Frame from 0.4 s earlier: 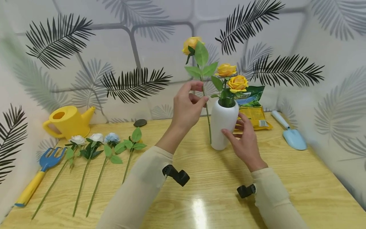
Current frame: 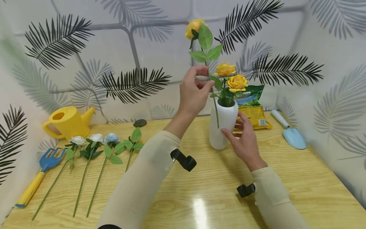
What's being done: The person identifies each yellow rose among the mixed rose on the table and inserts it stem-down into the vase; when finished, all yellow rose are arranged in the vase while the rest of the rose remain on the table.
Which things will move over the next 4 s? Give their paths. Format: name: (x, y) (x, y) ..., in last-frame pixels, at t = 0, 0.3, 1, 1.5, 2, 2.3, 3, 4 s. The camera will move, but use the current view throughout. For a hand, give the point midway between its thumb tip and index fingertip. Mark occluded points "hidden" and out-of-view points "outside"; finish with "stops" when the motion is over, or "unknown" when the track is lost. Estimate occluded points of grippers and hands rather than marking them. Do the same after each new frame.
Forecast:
yellow rose with light green leaves: (206, 59) (198, 49) (193, 46) (202, 56) (206, 66) (209, 66) (206, 66) (206, 67)
left hand: (210, 78) (205, 70) (202, 65) (209, 76) (213, 88) stops

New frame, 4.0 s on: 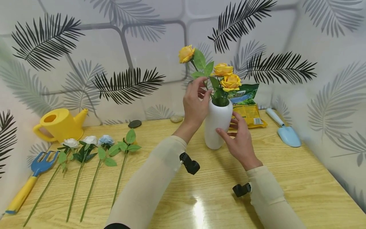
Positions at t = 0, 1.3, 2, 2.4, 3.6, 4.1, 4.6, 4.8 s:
yellow rose with light green leaves: (200, 67) (202, 70) (200, 72) (202, 75) (208, 83) stops
left hand: (208, 86) (211, 93) (209, 91) (210, 94) (209, 100) (205, 104) (193, 113) (187, 120)

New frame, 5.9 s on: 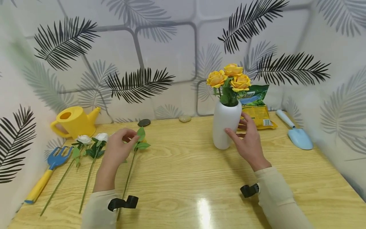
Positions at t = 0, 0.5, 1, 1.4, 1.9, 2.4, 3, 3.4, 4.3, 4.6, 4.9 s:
large yellow rose with dark green leaves: (138, 146) (138, 146) (138, 146) (138, 145) (140, 144) (152, 134) (174, 120) (183, 109) (199, 84) (201, 81) (207, 76)
left hand: (143, 134) (137, 151) (141, 155) (143, 156) (144, 154) (155, 146) (177, 134) (186, 125) (202, 107) (206, 103) (210, 99)

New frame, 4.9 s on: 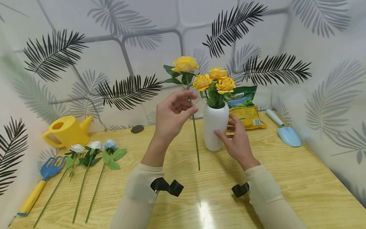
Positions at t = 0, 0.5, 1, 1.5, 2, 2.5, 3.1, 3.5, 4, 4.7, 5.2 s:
large yellow rose with dark green leaves: (187, 80) (186, 55) (177, 42) (178, 37) (174, 55) (176, 71) (182, 79) (184, 83) (187, 83) (196, 86) (199, 87)
left hand: (196, 102) (199, 81) (194, 62) (193, 58) (193, 71) (197, 85) (202, 93) (203, 97) (204, 98) (210, 102) (211, 104)

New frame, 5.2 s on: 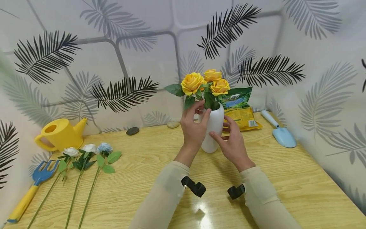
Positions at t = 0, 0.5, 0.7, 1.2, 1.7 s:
left hand: (207, 106) (206, 107) (206, 109) (208, 113) (211, 119)

